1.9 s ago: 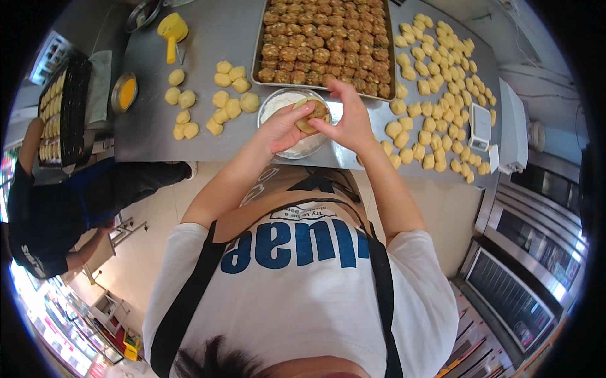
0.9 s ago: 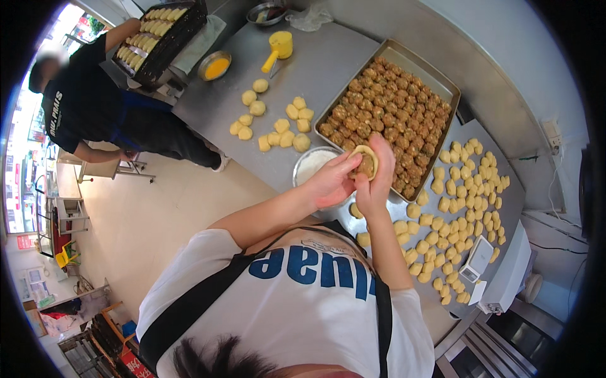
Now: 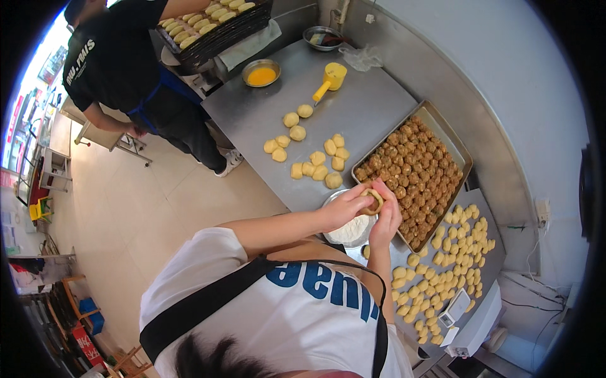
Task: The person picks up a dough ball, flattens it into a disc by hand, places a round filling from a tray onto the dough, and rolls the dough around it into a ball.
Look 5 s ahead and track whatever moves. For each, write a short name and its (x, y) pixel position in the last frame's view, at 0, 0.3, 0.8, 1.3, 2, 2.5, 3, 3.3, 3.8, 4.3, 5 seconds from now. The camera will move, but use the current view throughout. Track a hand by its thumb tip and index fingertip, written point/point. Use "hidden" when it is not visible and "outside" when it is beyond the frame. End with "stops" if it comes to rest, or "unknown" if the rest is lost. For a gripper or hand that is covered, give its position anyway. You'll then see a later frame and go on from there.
yellow dough ball: (372, 200) (377, 200) (371, 199) (348, 207) (327, 127) stops
yellow dough ball: (366, 251) (366, 251) (366, 251) (366, 251) (369, 251) (356, 222) (356, 233) (355, 241) (370, 221) (363, 228) (384, 229)
left hand: (372, 200)/(381, 191) (372, 204)/(380, 186) (371, 204)/(379, 186) (356, 187)/(368, 193) (322, 149)/(327, 161) (333, 198)/(339, 205) (361, 186)/(393, 212) (365, 193)/(383, 218) (365, 198)/(375, 210) (366, 222)/(367, 224) (377, 213)/(382, 219)
right hand: (387, 199)/(376, 190) (389, 202)/(382, 192) (380, 213)/(388, 193) (348, 208)/(356, 190) (363, 255)/(372, 248) (351, 225)/(359, 222) (361, 209)/(376, 192) (369, 207)/(367, 207) (385, 216)/(385, 215) (417, 225)/(426, 231) (368, 227)/(386, 218)

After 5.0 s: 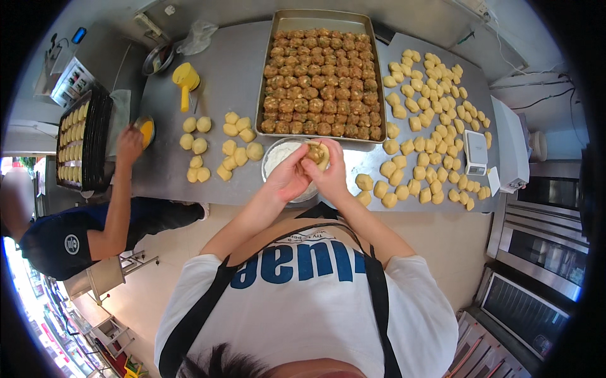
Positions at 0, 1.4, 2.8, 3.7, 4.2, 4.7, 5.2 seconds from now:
yellow dough ball: (318, 156) (289, 140) (271, 151) (209, 164) (213, 158) stops
yellow dough ball: (364, 181) (364, 181) (364, 181) (366, 178) (367, 176) (277, 170) hidden
brown filling ball: (315, 153) (294, 144) hidden hidden hidden hidden hidden
left hand: (302, 148)/(314, 146) (286, 143)/(294, 127) (285, 155)/(285, 129) (197, 158)/(206, 156) (236, 159)/(231, 152) (268, 162)/(279, 161) (278, 139)/(313, 143)
right hand: (303, 168)/(313, 145) (295, 133)/(288, 129) (291, 150)/(279, 138) (349, 171)/(350, 162) (368, 178)/(373, 171) (288, 175)/(289, 165) (282, 166)/(281, 140)

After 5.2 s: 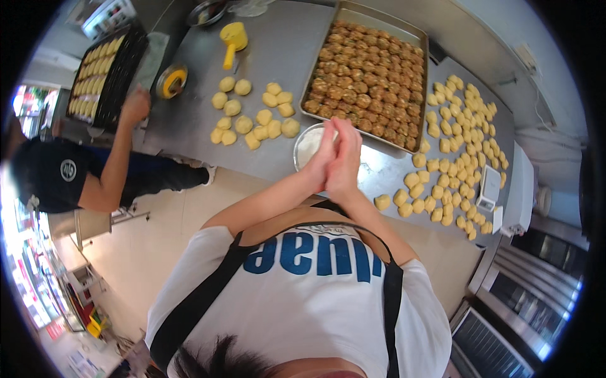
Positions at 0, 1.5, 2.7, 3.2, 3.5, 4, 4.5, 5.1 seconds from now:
yellow dough ball: hidden (322, 161) (346, 154) (357, 149) (360, 144) (339, 129) (335, 134) (344, 141)
brown filling ball: hidden hidden (396, 118) (362, 147) (363, 143) (344, 130) hidden hidden
left hand: (325, 123)/(355, 135) (323, 150)/(328, 149) (349, 142)/(351, 144) (353, 140)/(365, 141) (351, 136)/(363, 132) (337, 127)/(350, 120) (341, 140)/(349, 126) (342, 144)/(346, 116)
right hand: (326, 149)/(333, 124) (388, 116)/(405, 118) (396, 117)/(401, 115) (353, 145)/(358, 136) (355, 140)/(361, 125) (352, 131)/(347, 117) (346, 131)/(340, 124) (353, 136)/(345, 130)

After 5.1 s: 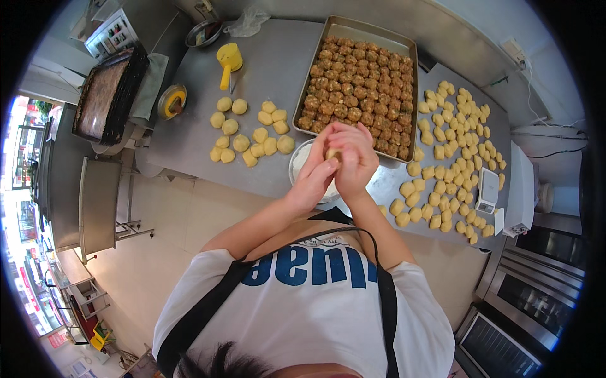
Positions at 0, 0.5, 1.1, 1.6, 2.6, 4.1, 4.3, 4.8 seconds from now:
yellow dough ball: (333, 154) (339, 152) (315, 165) (303, 163) hidden hidden hidden hidden
yellow dough ball: (382, 210) (382, 210) (382, 210) (382, 210) (377, 211) (334, 182) (331, 185) (319, 137)
left hand: (332, 157)/(335, 129) (331, 152)/(341, 136) (297, 129)/(327, 129) (288, 143)/(312, 143) (304, 149)/(319, 154) (316, 130)/(350, 144) (306, 133)/(340, 140) (288, 127)/(318, 129)
right hand: (341, 149)/(333, 143) (346, 152)/(337, 139) (306, 174)/(311, 142) (303, 162)/(294, 145) (373, 217)/(376, 205) (315, 154)/(322, 127) (312, 147)/(313, 133) (316, 141)/(317, 128)

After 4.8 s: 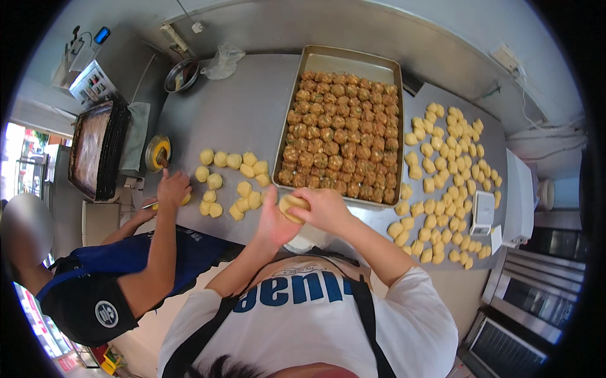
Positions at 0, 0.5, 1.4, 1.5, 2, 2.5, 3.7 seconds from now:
yellow dough ball: (294, 208) (286, 207) (309, 229) (305, 237) (303, 235) (304, 224) (260, 257)
left hand: (268, 187)/(298, 186) (286, 205)/(291, 202) (316, 205)/(328, 200) (314, 210)/(327, 205) (314, 211)/(325, 200) (314, 213)/(324, 194) (277, 222)/(275, 196)
right hand: (295, 203)/(296, 189) (324, 97)/(324, 85) (314, 219)/(323, 194) (319, 226)/(320, 202) (321, 208)/(315, 194) (339, 201)/(325, 185) (281, 217)/(271, 208)

